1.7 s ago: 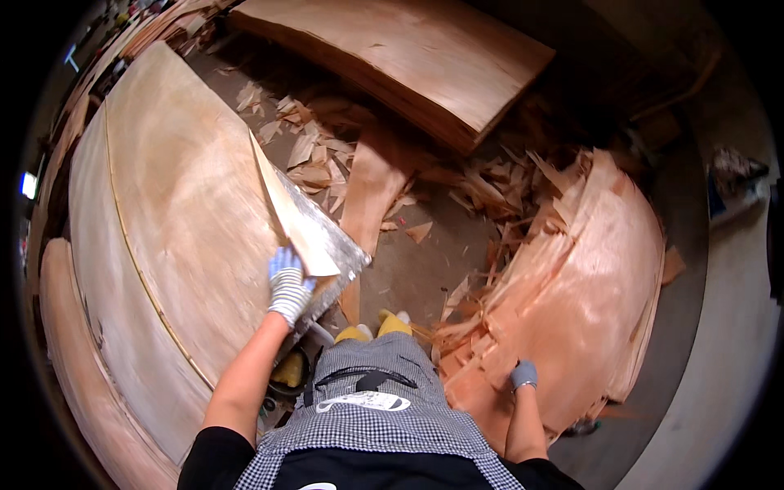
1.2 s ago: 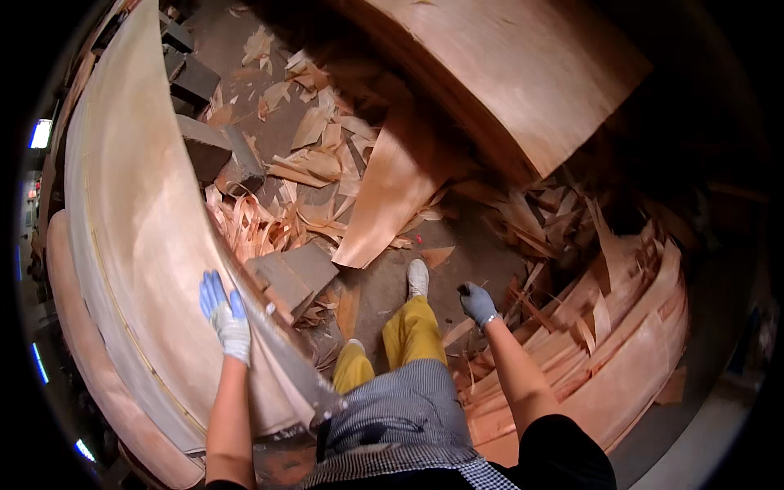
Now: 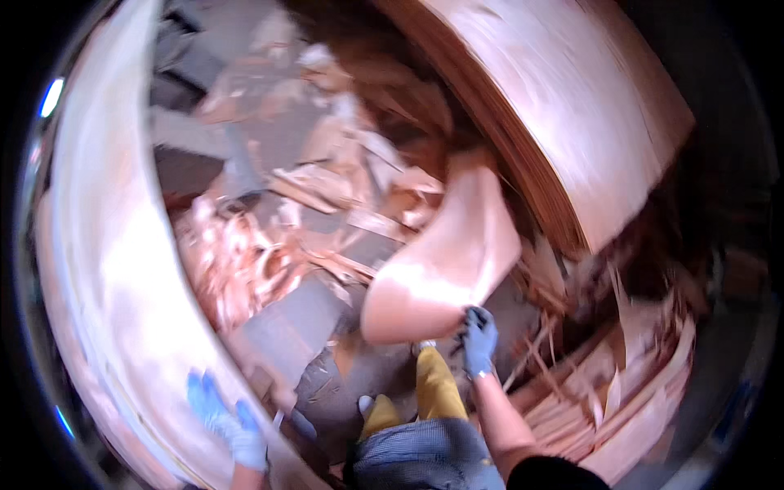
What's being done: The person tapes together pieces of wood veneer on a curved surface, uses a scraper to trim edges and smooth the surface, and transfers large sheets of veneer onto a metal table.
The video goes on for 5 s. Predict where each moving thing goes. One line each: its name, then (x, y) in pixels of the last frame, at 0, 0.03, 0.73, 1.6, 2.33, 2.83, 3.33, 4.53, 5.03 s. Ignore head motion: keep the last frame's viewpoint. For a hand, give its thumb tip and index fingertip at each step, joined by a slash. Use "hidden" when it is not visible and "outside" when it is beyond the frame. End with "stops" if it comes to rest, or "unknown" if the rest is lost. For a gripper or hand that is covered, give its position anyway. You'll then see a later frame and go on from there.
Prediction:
wide veneer sheet: (451, 260) (452, 264) outside outside (535, 489) (519, 454) stops
small dark scraper: (472, 318) (481, 324) hidden outside outside hidden hidden hidden hidden
left hand: (247, 402)/(213, 379) (248, 396)/(214, 373) outside/(262, 479) outside outside (566, 464)/(565, 448) (494, 485)/(512, 473) outside outside

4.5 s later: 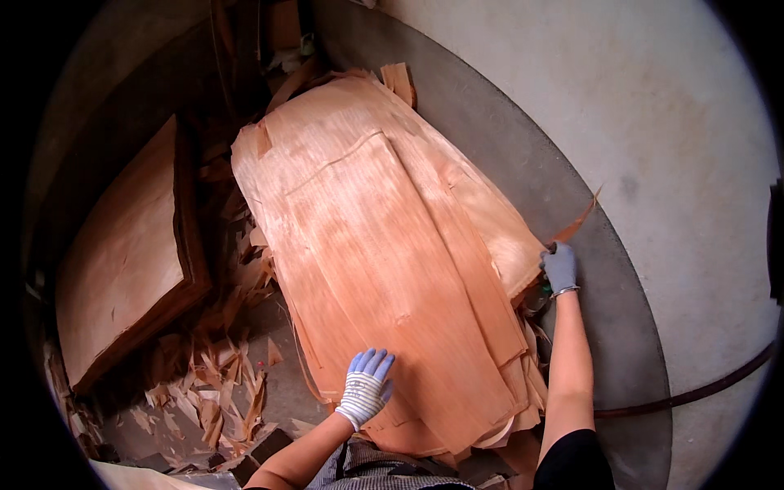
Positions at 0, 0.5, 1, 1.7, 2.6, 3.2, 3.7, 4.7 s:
long narrow veneer strip with knot hole: (484, 214) (571, 250) hidden hidden hidden hidden hidden hidden
left hand: (388, 383)/(391, 357) (420, 358)/(425, 330) (610, 370)/(605, 347) outside unknown
right hand: (544, 249)/(546, 245) (704, 334)/(709, 320) unknown

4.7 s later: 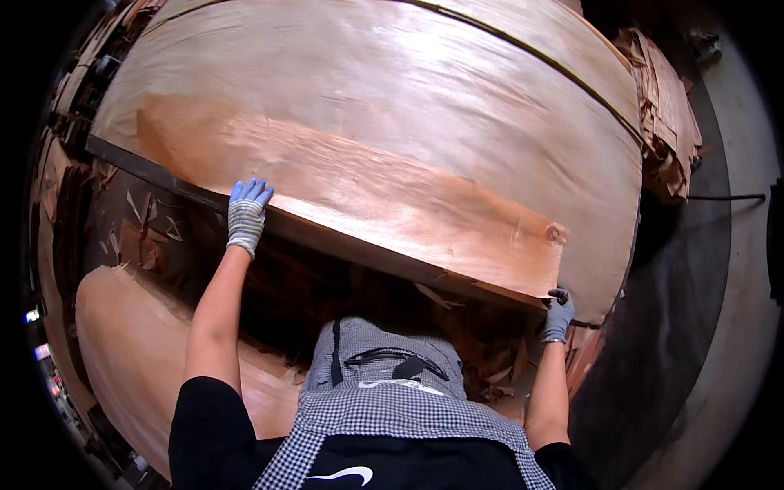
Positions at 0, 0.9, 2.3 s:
long narrow veneer strip with knot hole: (355, 190) (359, 200) (274, 172)
small dark scraper: (555, 296) (546, 319) hidden
left hand: (260, 205)/(270, 190) (273, 222)/(283, 199) (242, 151)/(239, 133)
right hand: (551, 299)/(552, 290) (550, 302)/(552, 296) (347, 269)/(350, 260)

